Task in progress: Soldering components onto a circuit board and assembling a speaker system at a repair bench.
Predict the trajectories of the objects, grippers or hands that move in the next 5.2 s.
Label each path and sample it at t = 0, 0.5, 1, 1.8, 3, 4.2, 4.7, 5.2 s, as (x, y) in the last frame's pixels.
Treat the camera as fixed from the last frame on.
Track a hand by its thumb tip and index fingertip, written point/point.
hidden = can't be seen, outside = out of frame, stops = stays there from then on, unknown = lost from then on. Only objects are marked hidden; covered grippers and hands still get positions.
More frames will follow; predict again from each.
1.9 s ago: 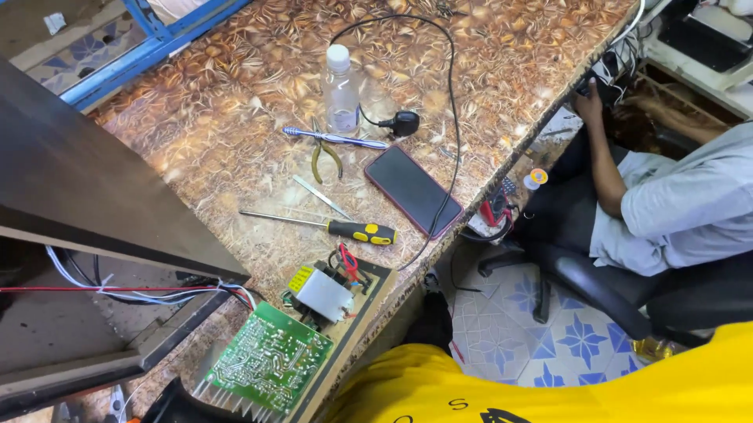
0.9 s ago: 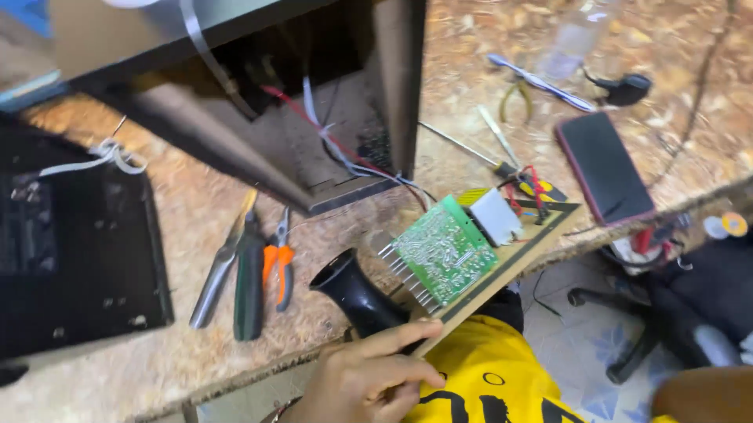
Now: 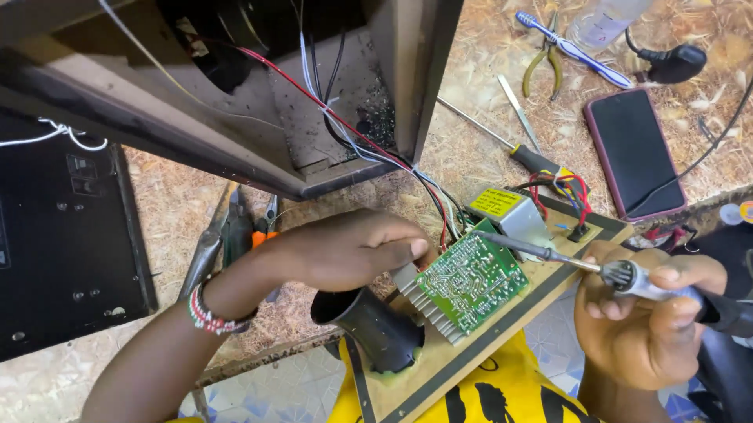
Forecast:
wooden speaker panel with circuit board: (482, 300) (486, 310) (486, 306) (434, 287) (445, 289) (459, 297) (467, 302) (468, 300)
soldering iron: (624, 277) (642, 298) (614, 317) (694, 422) (642, 304) (677, 261) (685, 245) (685, 269)
left hand: (423, 244)/(414, 263) (435, 282)/(431, 293) (435, 284)/(431, 287) (433, 323)/(433, 322) (424, 232)/(398, 238) (421, 267)/(402, 268) (427, 273)/(428, 273) (433, 278)/(428, 279)
right hand: (683, 305)/(662, 282) (703, 320)/(675, 302) (688, 326)/(642, 306) (669, 361)/(701, 388) (558, 296)/(570, 308) (576, 293)/(615, 276) (579, 277)/(628, 273) (580, 305)/(624, 271)

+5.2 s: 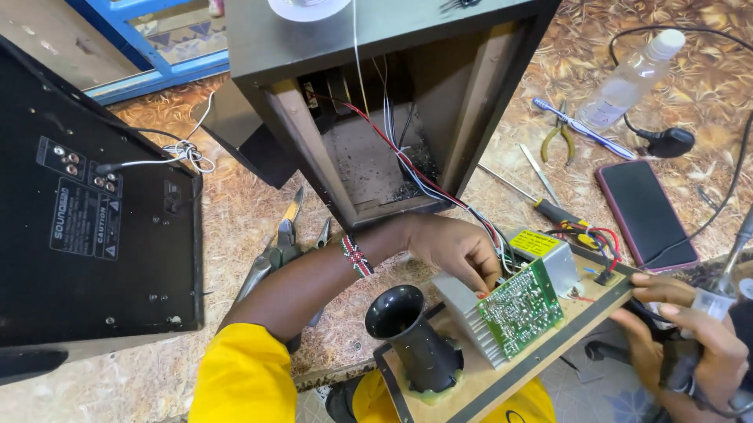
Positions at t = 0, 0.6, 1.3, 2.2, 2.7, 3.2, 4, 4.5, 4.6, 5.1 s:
wooden speaker panel with circuit board: (515, 323) (523, 311) (521, 315) (523, 313) (529, 306) stops
soldering iron: (714, 296) (714, 273) (646, 410) outside (586, 404) (554, 387) outside stops
left hand: (484, 299)/(478, 302) (489, 279)/(474, 285) (484, 287)/(478, 295) (484, 287)/(472, 289) (491, 277)/(482, 287) (490, 277)/(481, 286) (487, 284)/(477, 288) stops
right hand: (620, 336)/(660, 296) (630, 309)/(666, 284) outside/(658, 411) outside unknown

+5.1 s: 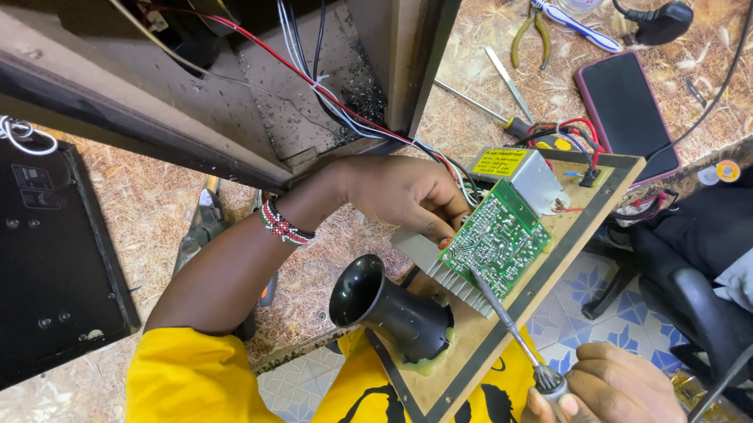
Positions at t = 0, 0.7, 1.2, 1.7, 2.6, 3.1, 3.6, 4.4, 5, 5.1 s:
soldering iron: (547, 378) (548, 379) (546, 379) (545, 377) (545, 379) (544, 376) (546, 377) (684, 354) (641, 309) (636, 302)
right hand: (534, 383)/(563, 382) (534, 386)/(562, 382) (532, 385)/(557, 385) (538, 386)/(555, 379) (529, 388)/(555, 380) (532, 386)/(555, 378) (528, 386)/(554, 378) (714, 393)/(705, 356) (694, 331)/(639, 312) (691, 329)/(641, 292)

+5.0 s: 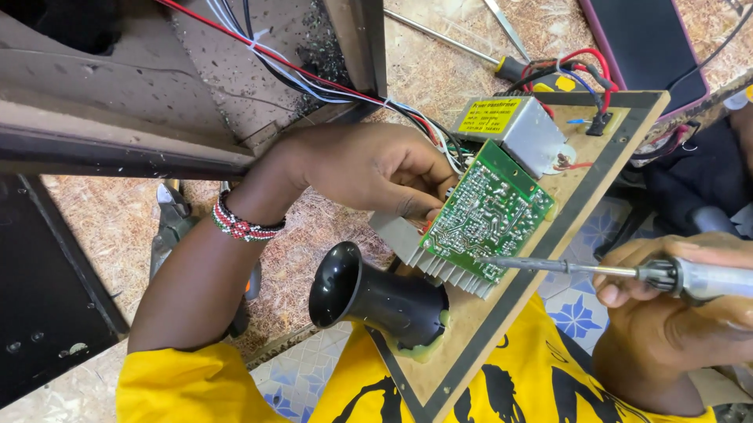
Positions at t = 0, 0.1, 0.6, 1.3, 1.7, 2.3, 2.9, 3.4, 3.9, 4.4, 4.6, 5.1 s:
wooden speaker panel with circuit board: (500, 235) (500, 234) (503, 229) (507, 226) (514, 224) (513, 220) (509, 223) (509, 224) (508, 222) (508, 225) (508, 224) (505, 243)
soldering iron: (661, 276) (656, 268) (677, 287) (657, 309) (642, 295) (637, 315) (639, 320) (642, 319) (644, 321) (647, 323) (655, 325) (623, 264)
left hand: (447, 214)/(434, 232) (446, 214)/(433, 230) (447, 219)/(440, 232) (450, 213)/(422, 224) (455, 201)/(427, 215) (448, 205)/(420, 211) (447, 205)/(419, 218) (447, 204)/(420, 219) (450, 202)/(421, 216) (451, 204)/(422, 221) (451, 205)/(424, 220) (451, 194)/(426, 210)
right hand: (731, 305)/(658, 275) (726, 302)/(661, 253) (713, 340)/(654, 310) (655, 333)/(652, 335) (689, 323)/(649, 311) (625, 328)/(626, 336) (634, 335)/(636, 339) (638, 332)/(631, 339) (635, 334)/(633, 341) (644, 338)/(640, 342) (651, 342)/(648, 343) (549, 323)/(585, 273)

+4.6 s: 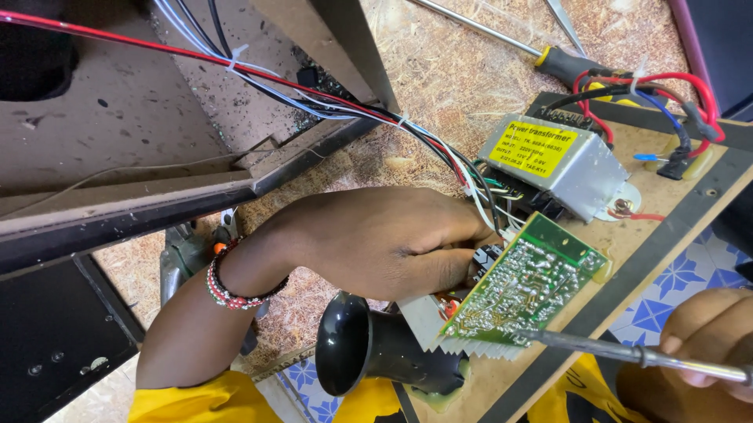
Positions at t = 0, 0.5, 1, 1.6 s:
wooden speaker panel with circuit board: (544, 283) (538, 293) (533, 277) (508, 180)
soldering iron: (706, 369) (683, 322) (682, 298) (620, 171)
left hand: (474, 253)/(440, 265) (475, 244)/(443, 254) (316, 284)/(294, 298) unknown
right hand: (699, 389)/(695, 388) (582, 373)/(634, 332) (563, 337)/(637, 324) (575, 215)/(563, 160)

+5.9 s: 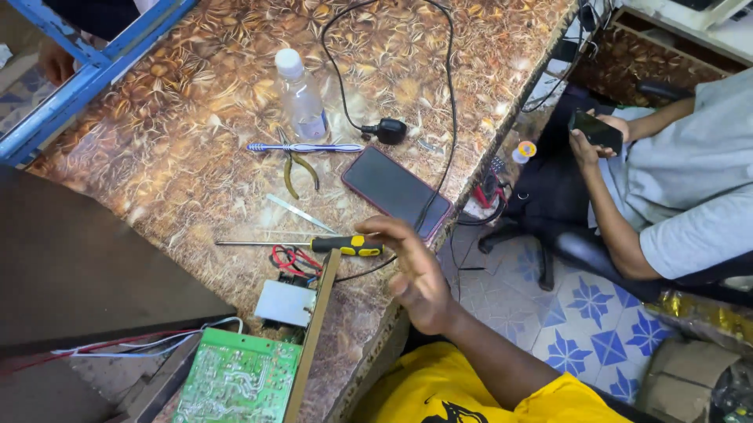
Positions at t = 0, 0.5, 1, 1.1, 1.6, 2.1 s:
wooden speaker panel with circuit board: (273, 370) (298, 405) (267, 411) outside (296, 393) (313, 389)
right hand: (401, 284)/(368, 223) (361, 321)/(342, 267) (348, 363)/(344, 296) (346, 365)/(348, 300) (415, 313)/(437, 305) (415, 310)/(442, 314)

